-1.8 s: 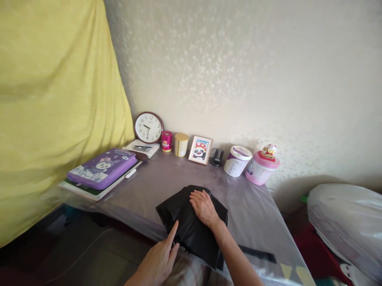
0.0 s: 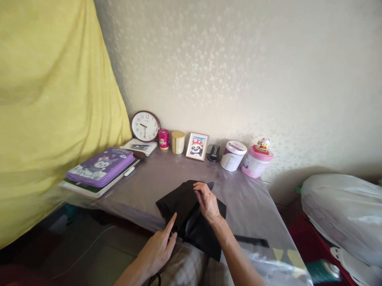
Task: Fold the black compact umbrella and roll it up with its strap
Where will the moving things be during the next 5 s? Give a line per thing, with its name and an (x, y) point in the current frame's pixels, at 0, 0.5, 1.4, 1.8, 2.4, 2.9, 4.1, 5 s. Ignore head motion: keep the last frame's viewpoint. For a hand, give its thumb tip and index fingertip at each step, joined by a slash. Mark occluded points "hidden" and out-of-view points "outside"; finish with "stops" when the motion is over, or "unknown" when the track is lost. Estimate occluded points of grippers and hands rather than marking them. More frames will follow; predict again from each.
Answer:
left hand: (175, 231)/(176, 213) (175, 239)/(175, 216) (173, 241)/(182, 219) (173, 239)/(178, 217) stops
right hand: (198, 192)/(194, 191) (189, 193)/(181, 189) (181, 191)/(179, 192) (180, 191)/(178, 190) (196, 189)/(192, 186) (193, 191)/(190, 188) (221, 233)/(211, 226) (205, 199)/(201, 196)

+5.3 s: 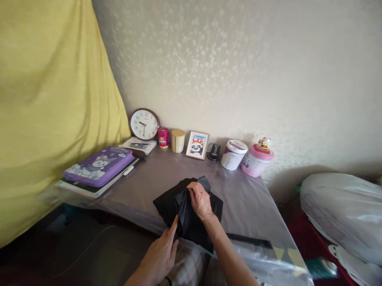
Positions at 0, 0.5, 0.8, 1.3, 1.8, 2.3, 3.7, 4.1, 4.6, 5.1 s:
right hand: (191, 190)/(187, 188) (180, 190)/(178, 191) (180, 192)/(177, 193) (188, 207)/(183, 204) (195, 192)/(190, 189) (214, 188)/(210, 186) (206, 205)/(199, 202) (188, 193)/(183, 192) (180, 193)/(178, 195) (180, 194)/(178, 194)

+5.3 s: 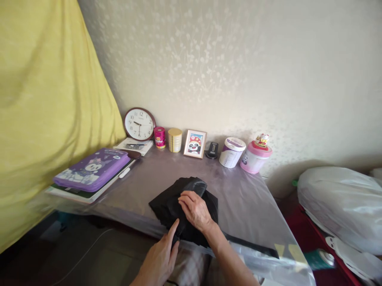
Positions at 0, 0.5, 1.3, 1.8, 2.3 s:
left hand: (175, 241)/(178, 221) (175, 241)/(178, 221) (176, 234)/(172, 216) (179, 234)/(173, 217) (180, 234)/(181, 214)
right hand: (181, 203)/(177, 200) (197, 184)/(194, 180) (225, 203)/(221, 201) (217, 206)/(213, 202) (208, 200)/(206, 194)

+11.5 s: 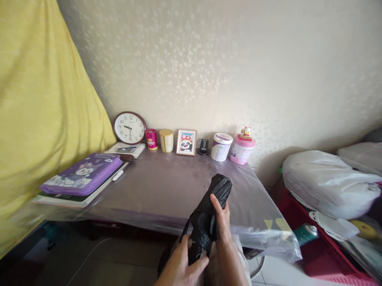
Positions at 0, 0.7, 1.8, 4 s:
black compact umbrella: (207, 214) (206, 211) (201, 212) (194, 224)
right hand: (213, 196)/(215, 194) (207, 197)/(211, 195) (198, 203)/(210, 191) unknown

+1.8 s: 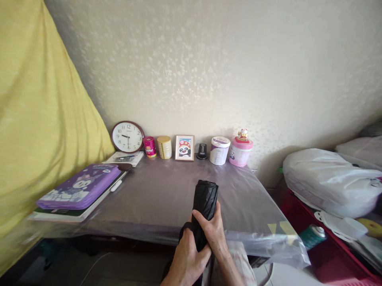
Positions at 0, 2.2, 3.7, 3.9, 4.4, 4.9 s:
black compact umbrella: (201, 220) (193, 233) (177, 227) (182, 229) (185, 231) (186, 228)
left hand: (209, 240)/(198, 221) (195, 247)/(200, 241) (180, 230)/(182, 229) (187, 236)/(189, 227) (189, 246)/(193, 227) (189, 242)/(189, 221)

